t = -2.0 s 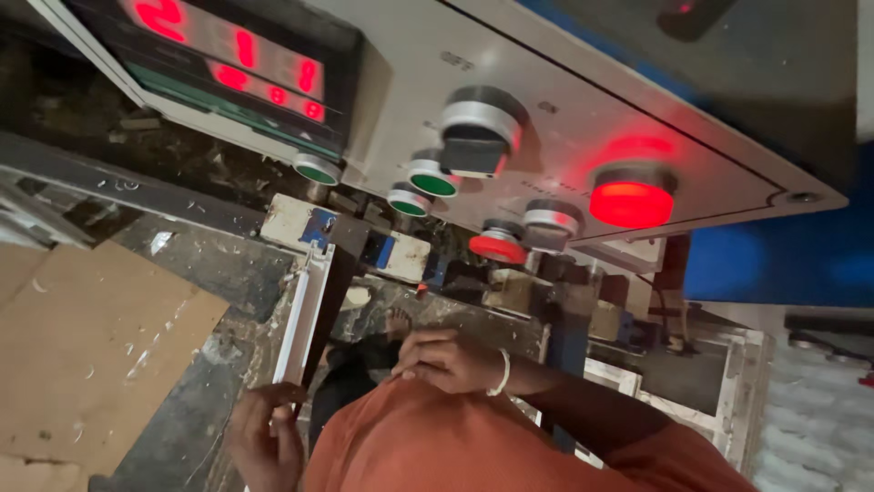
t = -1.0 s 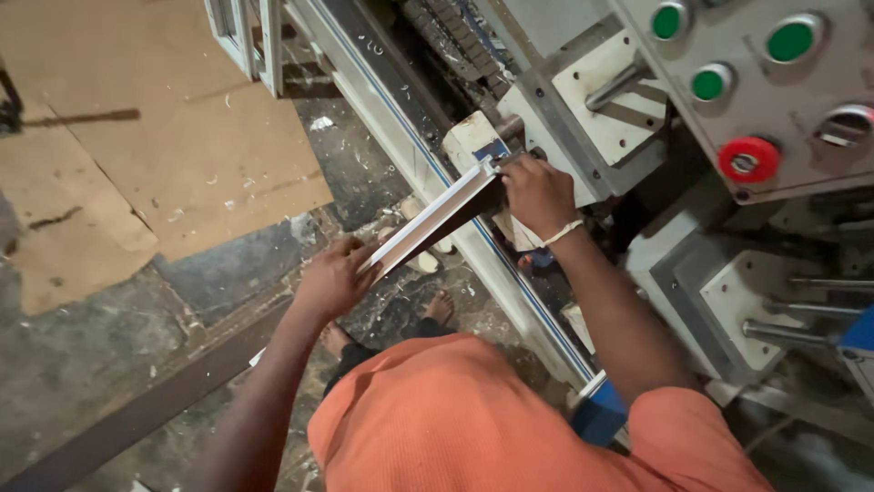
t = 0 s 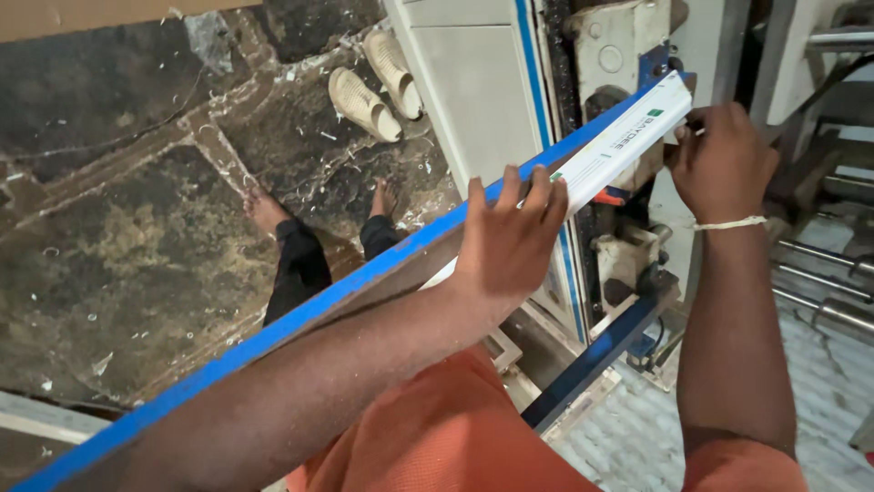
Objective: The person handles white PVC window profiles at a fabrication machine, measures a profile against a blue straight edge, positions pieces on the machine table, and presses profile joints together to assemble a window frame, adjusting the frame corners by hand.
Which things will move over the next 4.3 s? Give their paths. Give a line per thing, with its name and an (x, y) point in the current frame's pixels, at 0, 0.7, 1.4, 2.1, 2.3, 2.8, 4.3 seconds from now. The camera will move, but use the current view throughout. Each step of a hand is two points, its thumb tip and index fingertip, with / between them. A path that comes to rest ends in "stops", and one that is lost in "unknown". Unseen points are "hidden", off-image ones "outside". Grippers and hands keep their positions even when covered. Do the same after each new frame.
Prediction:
white PVC window profile: (557, 189) (553, 188) (582, 191) (570, 201) (571, 210) (529, 226) (542, 216)
left hand: (542, 228)/(558, 176) (515, 237)/(541, 184) (505, 229)/(533, 180) (513, 235)/(532, 179) (532, 223)/(538, 175) (530, 215)/(528, 171) (522, 205)/(534, 172)
right hand: (684, 134)/(696, 129) (664, 131)/(668, 127) (662, 124)/(664, 122) (651, 130)/(651, 122) (624, 152)/(614, 134) (473, 296)/(477, 287) (674, 119)/(679, 113)

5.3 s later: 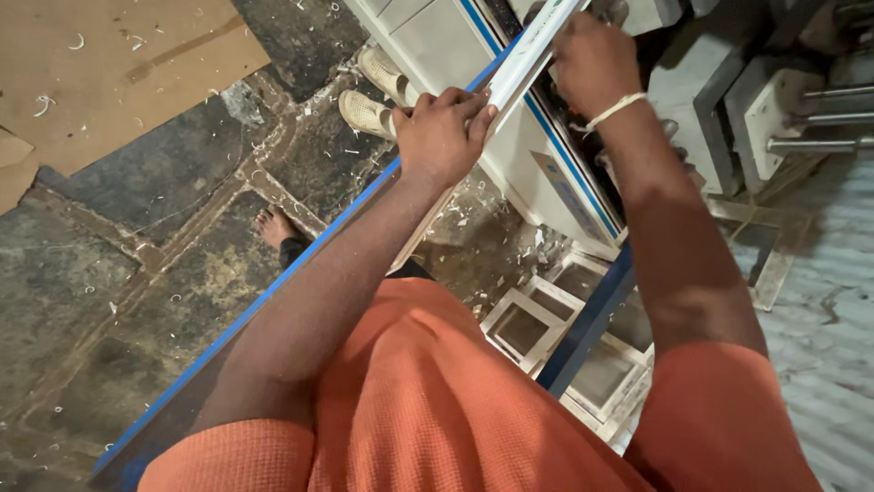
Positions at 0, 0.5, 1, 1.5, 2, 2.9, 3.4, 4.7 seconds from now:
white PVC window profile: (485, 116) (483, 127) (483, 126) (476, 123) (497, 150) (508, 124) (488, 117) (443, 150)
small metal scraper blade: hidden hidden hidden (483, 297) (498, 312) (566, 209) (565, 188) hidden
left hand: (489, 113)/(486, 98) (483, 108)/(483, 105) (506, 133)/(490, 88) (486, 126)/(474, 107) (496, 326)/(505, 290) (456, 161)/(460, 133) (450, 178)/(429, 159) (347, 219)/(321, 233)
right hand: (563, 51)/(550, 41) (485, 185)/(478, 172) (414, 284)/(417, 274) (477, 301)/(461, 284) (486, 324)/(486, 305) (561, 213)/(555, 203) (562, 192)/(558, 180) (347, 204)/(343, 206)

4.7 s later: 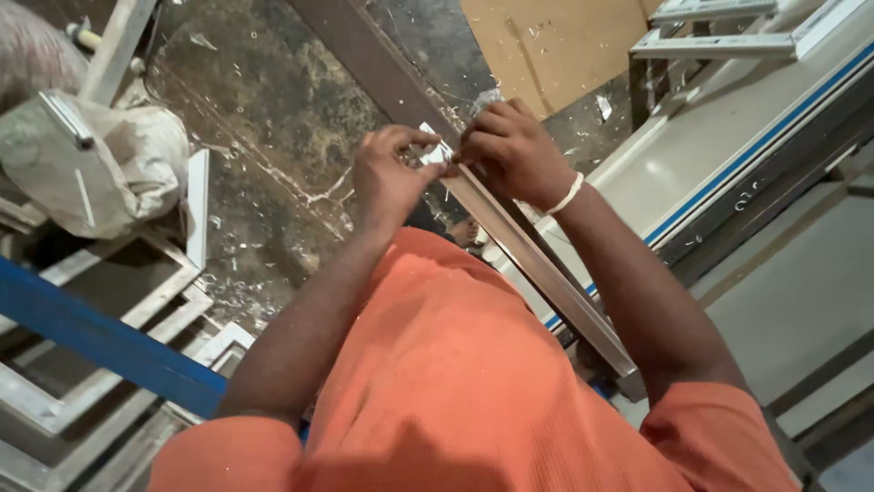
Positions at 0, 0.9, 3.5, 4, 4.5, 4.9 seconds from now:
white PVC window profile: (530, 256) (533, 262) hidden hidden hidden (417, 114)
small metal scraper blade: hidden (515, 237) (519, 247) (568, 245) (425, 23) hidden
right hand: (470, 166)/(472, 161) (522, 243)/(525, 238) (520, 253)/(529, 248) (584, 229)/(576, 239) (423, 17)/(430, 16) outside

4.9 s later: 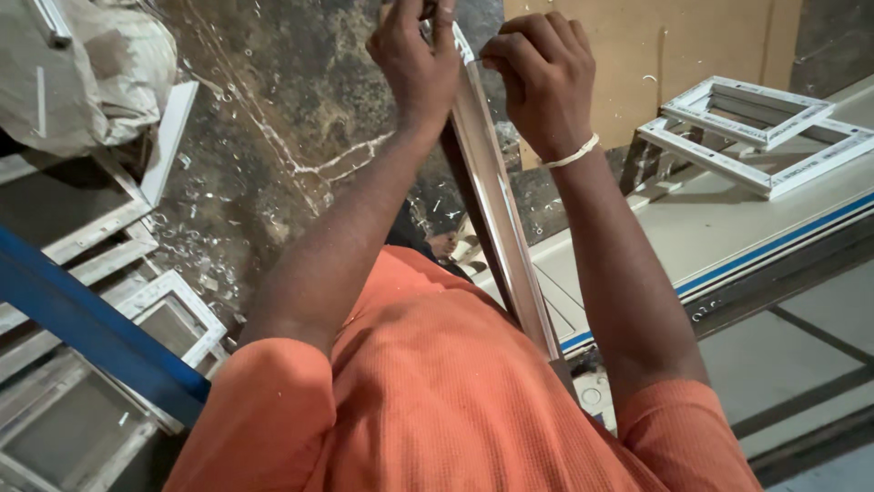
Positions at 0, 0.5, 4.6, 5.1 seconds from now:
right hand: (490, 56)/(494, 53) (489, 62)/(478, 55) (550, 345)/(551, 335) (558, 367)/(557, 356)

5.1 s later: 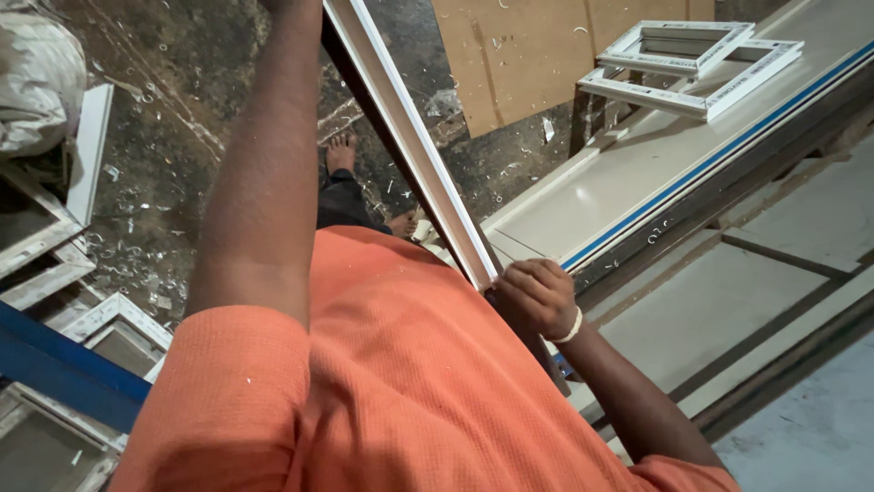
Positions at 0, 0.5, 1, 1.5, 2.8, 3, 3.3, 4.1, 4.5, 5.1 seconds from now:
white PVC window profile: hidden hidden (420, 122) (420, 122) (396, 135) (375, 129) (371, 144) (361, 154) (373, 156) (367, 165)
small metal scraper blade: hidden (532, 250) (516, 243) (540, 241) (372, 4) outside outside outside (360, 66) (359, 96)
right hand: (503, 292)/(498, 279) (553, 227)/(545, 221) (523, 234)/(521, 232) (553, 234)/(552, 231) (412, 38)/(413, 20) outside outside outside (381, 78)/(369, 55) (380, 112)/(373, 93)

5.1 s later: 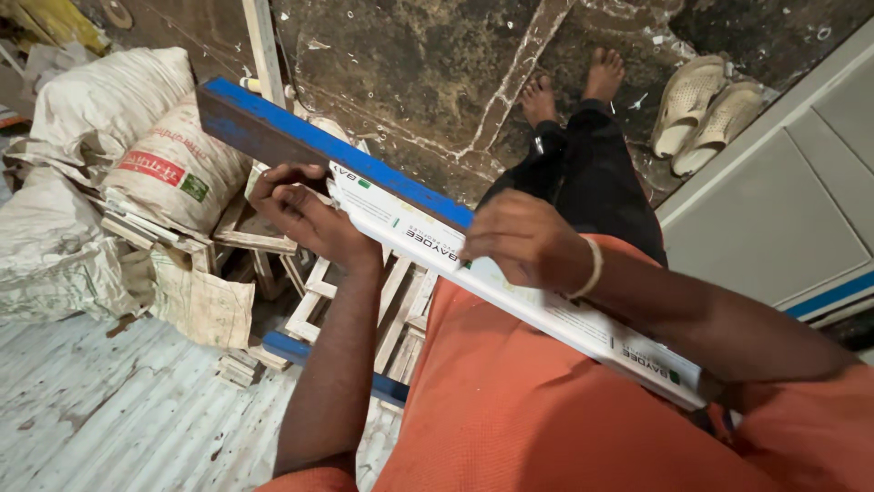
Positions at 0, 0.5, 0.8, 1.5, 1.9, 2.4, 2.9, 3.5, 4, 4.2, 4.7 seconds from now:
white PVC window profile: (508, 284) (511, 285) (494, 281) (512, 273) (506, 282) (502, 278) (498, 277) (471, 279) (456, 273) (461, 267) (475, 269)
small metal scraper blade: (462, 264) (563, 324) (518, 299) (513, 289) (603, 333) (528, 299) (563, 323) (661, 366) (730, 402) (715, 358) (613, 347)
left hand: (277, 191)/(286, 174) (275, 189)/(289, 172) (267, 190)/(281, 166) (288, 201)/(346, 196) (280, 209)/(333, 207) (266, 205)/(329, 194) (266, 213)/(326, 205) (253, 212)/(317, 207) (240, 203)/(310, 189) (250, 187)/(314, 176) (249, 189)/(304, 189)
right hand: (492, 253)/(471, 258) (587, 325)/(568, 312) (544, 296)/(533, 296) (537, 275)/(520, 281) (618, 327)/(609, 319) (562, 277)/(546, 291) (591, 306)/(576, 317) (697, 364)/(670, 361) (766, 403)/(748, 396) (735, 362)/(724, 360) (643, 333)/(626, 343)

